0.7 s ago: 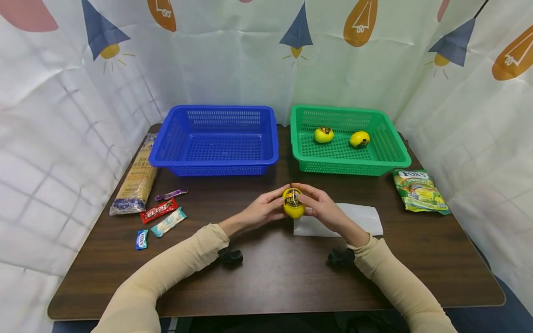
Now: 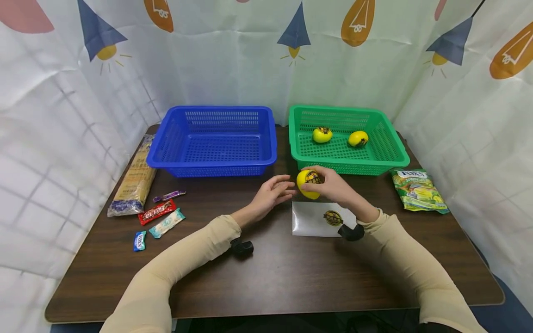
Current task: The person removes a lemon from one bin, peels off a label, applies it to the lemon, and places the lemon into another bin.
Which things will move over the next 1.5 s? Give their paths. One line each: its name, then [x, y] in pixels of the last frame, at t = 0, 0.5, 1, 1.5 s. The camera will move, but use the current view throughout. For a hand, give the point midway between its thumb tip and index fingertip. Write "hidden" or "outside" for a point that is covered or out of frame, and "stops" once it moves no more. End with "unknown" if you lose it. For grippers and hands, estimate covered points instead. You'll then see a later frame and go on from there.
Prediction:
yellow lemon with a label: [310, 184] [337, 123] [348, 111] [341, 138]
left hand: [281, 181] [286, 163] [294, 162] [295, 160]
right hand: [294, 179] [323, 115] [340, 101] [335, 132]

